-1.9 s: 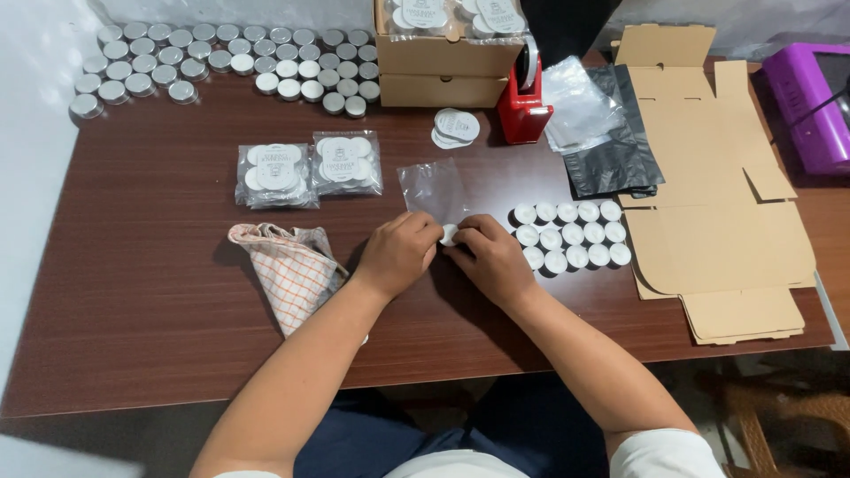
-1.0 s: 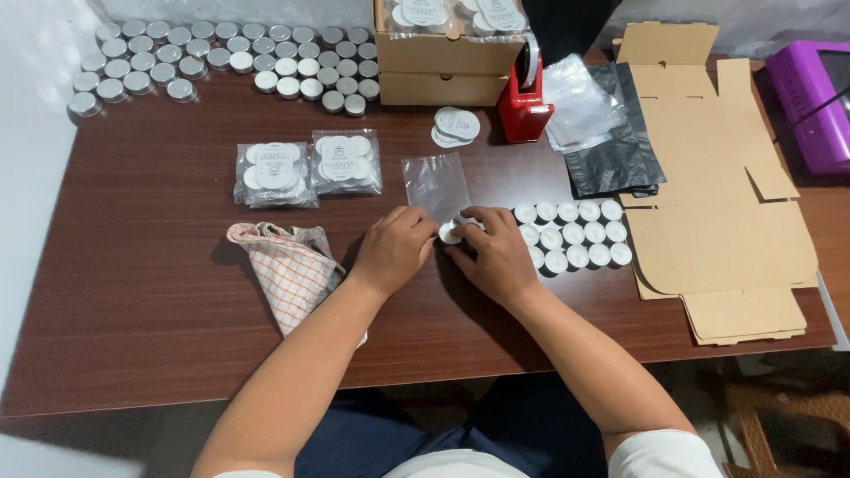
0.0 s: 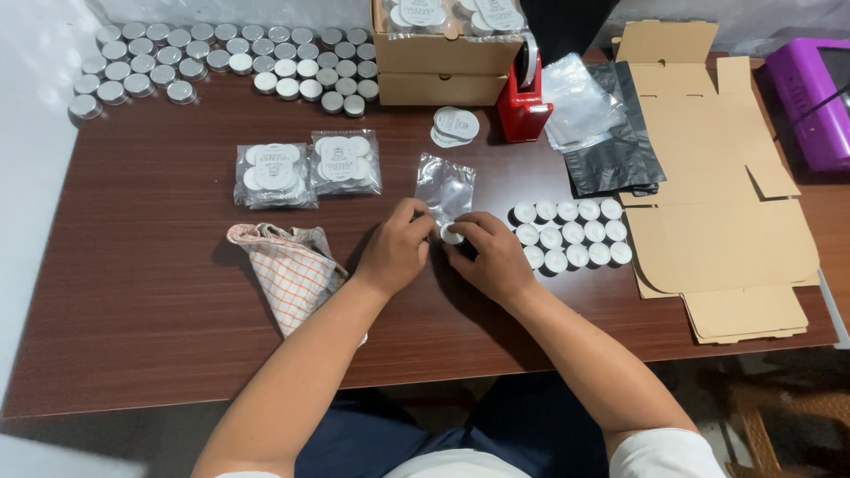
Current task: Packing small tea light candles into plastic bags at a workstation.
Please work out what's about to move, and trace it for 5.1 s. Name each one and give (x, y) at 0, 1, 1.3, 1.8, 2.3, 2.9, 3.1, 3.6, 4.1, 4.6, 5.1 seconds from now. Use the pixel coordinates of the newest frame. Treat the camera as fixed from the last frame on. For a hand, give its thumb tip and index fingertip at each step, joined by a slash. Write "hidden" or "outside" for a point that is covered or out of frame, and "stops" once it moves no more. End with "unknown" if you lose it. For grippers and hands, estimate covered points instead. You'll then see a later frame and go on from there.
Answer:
clear plastic bag: (444, 193) (447, 211) (446, 212) (449, 206) (443, 201) (437, 199) (441, 205) (441, 207) (436, 201) stops
white tea light candle: (452, 232) (461, 214) (461, 214) (461, 214) (460, 208) (453, 199) (455, 198) (454, 198) (448, 193) stops
white tea light candle: (523, 212) (526, 210) (505, 218) (450, 250) (452, 231) (443, 217) (442, 216) (443, 218) (441, 214) (439, 210) (433, 208)
white tea light candle: (526, 234) (526, 234) (526, 234) (526, 234) (526, 234) (521, 232) (519, 232) (515, 230) (456, 250) (456, 242) (451, 226)
left hand: (419, 237)/(428, 237) (426, 239)/(429, 237) (432, 241)/(431, 239) (438, 237)/(432, 234) (437, 239)/(433, 236) (442, 248)/(441, 244) (433, 241)/(430, 237) (438, 243)/(430, 243) (439, 245)/(431, 243) (429, 244)/(434, 237) (431, 245)/(436, 238)
right hand: (451, 247)/(452, 228) (519, 213)/(524, 201) (500, 229)/(498, 216) (447, 265)/(449, 253) (462, 248)/(465, 237) (466, 234)/(471, 232) (464, 257)/(469, 226) (507, 243)/(508, 218) (456, 265)/(455, 254) (457, 255)/(461, 249) (454, 245)/(463, 236)

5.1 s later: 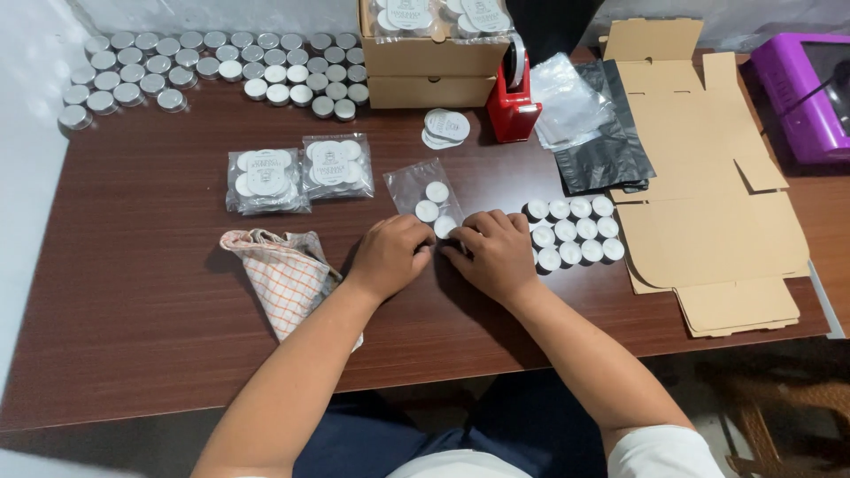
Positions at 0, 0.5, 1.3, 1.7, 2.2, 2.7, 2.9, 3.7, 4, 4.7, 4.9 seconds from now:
clear plastic bag: (425, 198) (431, 202) (435, 207) (433, 207) (430, 201) (431, 202) (431, 204) (436, 207) stops
white tea light candle: (426, 210) (427, 212) (428, 208) (427, 209) (425, 207) (425, 205) (421, 200) (425, 196) stops
white tea light candle: (445, 227) (451, 214) stops
white tea light candle: hidden hidden (526, 253) (462, 256) (444, 236) (437, 225) (431, 221) (430, 217) stops
left hand: (426, 246)/(431, 239) (427, 249)/(434, 241) (428, 244)/(427, 241) (428, 246)/(429, 244) (427, 245)/(429, 246) (429, 249)/(434, 246) (433, 254)/(437, 250) (427, 234)/(428, 226) (425, 228)/(426, 228) (431, 242)/(427, 239) (432, 242)/(428, 239)
right hand: (449, 246)/(457, 236) (462, 230)/(465, 224) (516, 273)/(516, 238) (460, 272)/(453, 249) (442, 251)/(441, 243) (452, 238)/(457, 229) (452, 233)/(459, 227) (454, 252)/(459, 247) (450, 263)/(452, 250) (457, 134)/(453, 130) (461, 136)/(458, 139)

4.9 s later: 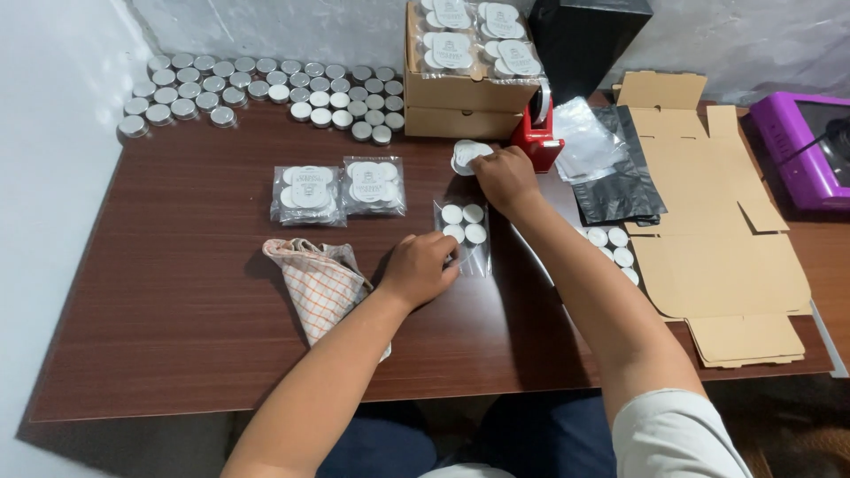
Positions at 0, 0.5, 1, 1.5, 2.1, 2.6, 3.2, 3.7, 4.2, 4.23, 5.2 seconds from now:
clear plastic bag: (462, 235) (462, 232) (465, 233) (462, 230) (458, 227) (458, 226) (457, 227) (455, 226) (451, 222) (452, 222) (470, 253)
white printed paper label: (473, 155) (484, 272) (472, 279) (470, 262) (465, 249) (463, 230) (461, 223) (458, 218) (453, 214) (454, 215) hidden
left hand: (457, 262)/(453, 259) (456, 261)/(453, 256) (466, 252)/(452, 255) (459, 256)/(455, 252) (455, 264)/(457, 261) (455, 268)/(456, 264) (449, 262)/(449, 256) (448, 243)/(446, 246) (451, 252)/(445, 248) (452, 254)/(445, 248) (447, 230)/(453, 229)
right hand: (484, 166)/(481, 168) (480, 274)/(478, 272) (475, 292)/(467, 268) (479, 290)/(472, 270) (475, 282)/(483, 268) (469, 258)/(472, 248) (478, 252)/(481, 233) (477, 255)/(479, 244) (477, 252)/(484, 246) (477, 254)/(484, 245) (502, 240)/(494, 238)

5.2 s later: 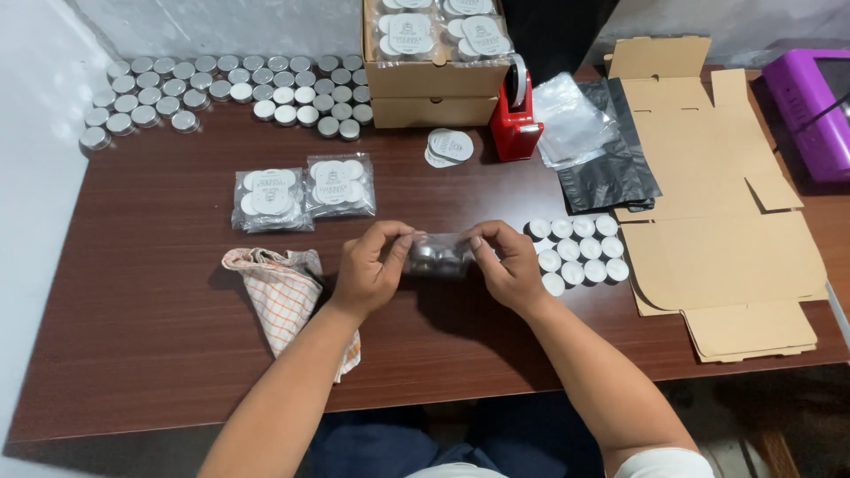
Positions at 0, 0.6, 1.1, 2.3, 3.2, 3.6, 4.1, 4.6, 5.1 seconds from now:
clear plastic bag: (437, 255) (436, 264) (436, 273) (441, 281) stops
left hand: (410, 233)/(416, 231) (416, 240)/(409, 219) (417, 253)/(412, 223) (423, 279)/(425, 271) (436, 304)/(433, 279) stops
right hand: (474, 239)/(465, 237) (450, 246)/(456, 223) (456, 248)/(456, 239) (470, 261)/(454, 249) (465, 285)/(458, 276) (537, 143)/(537, 132) (530, 109)/(529, 117) (536, 137)/(534, 134) (538, 153)/(536, 157)

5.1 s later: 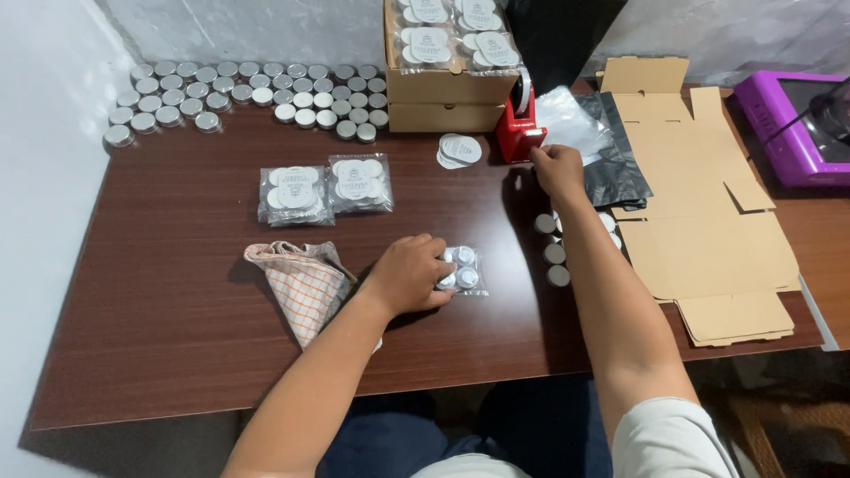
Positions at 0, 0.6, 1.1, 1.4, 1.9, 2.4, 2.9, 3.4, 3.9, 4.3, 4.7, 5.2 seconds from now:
clear plastic bag: (458, 270) (456, 260) (455, 260) (459, 260) (456, 263) (427, 186) (412, 184) stops
piece of clear tape: (534, 146) (453, 252) (452, 251) hidden hidden hidden hidden hidden hidden hidden hidden hidden
clear plastic bag: hidden hidden hidden hidden hidden hidden (565, 120) (565, 120) (566, 123) (581, 123) (471, 219) (468, 228)
left hand: (449, 293)/(446, 272) (447, 289)/(442, 266) (451, 288)/(441, 266) (451, 286)/(440, 268) (447, 290)/(440, 255) (455, 265)/(435, 269) (446, 274)/(434, 275) (446, 275)/(433, 270) (447, 274)/(432, 271) (447, 273)/(432, 270) (440, 251)/(431, 198) (446, 232)/(435, 227)
right hand: (536, 157)/(534, 161) (459, 253)/(461, 249) (457, 255)/(463, 250) (466, 283)/(480, 271) (460, 276)/(450, 231) (438, 192)/(434, 181) (418, 208)/(409, 181) (566, 127)/(563, 119) (572, 152)/(571, 158) (610, 122)/(613, 121) (496, 215)/(488, 206) (487, 217)/(493, 202)

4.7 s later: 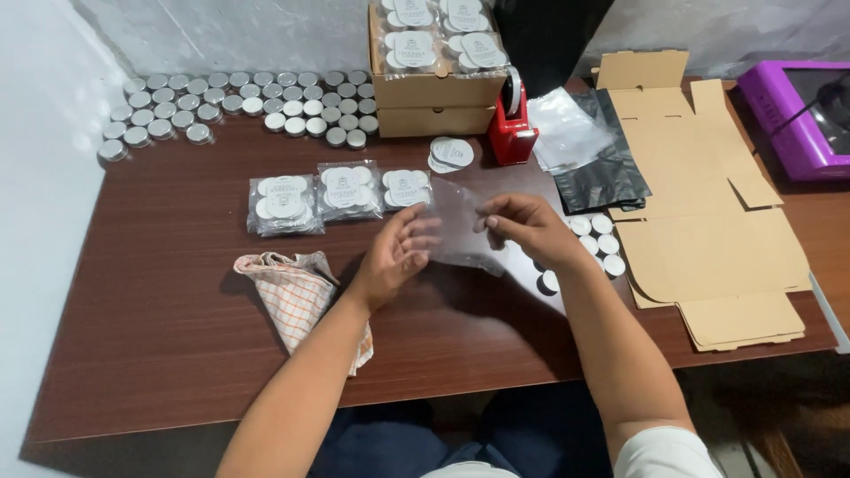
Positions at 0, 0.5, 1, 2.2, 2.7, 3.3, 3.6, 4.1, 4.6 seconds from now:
clear plastic bag: (458, 228) (456, 237) (455, 235) (430, 224) (431, 225) (428, 229) (428, 229) (427, 226) (431, 218)
white tea light candle: (539, 228) (539, 228) (539, 228) (538, 234) (537, 231) (459, 277) (456, 260) stops
left hand: (428, 261)/(421, 205) (437, 239)/(426, 234) (451, 268)/(450, 255) (441, 248)/(437, 241) (442, 250)/(440, 243) (437, 260)/(437, 257) (440, 265)/(438, 255) (438, 267)/(441, 261) (442, 271)/(444, 264)
right hand: (487, 222)/(479, 212) (479, 223)/(485, 208) (455, 249)/(452, 235) (525, 244)/(523, 212) (531, 245)/(530, 220) (461, 294)/(453, 266) (458, 275)/(461, 254) (455, 271)/(471, 254) (458, 272)/(452, 235)

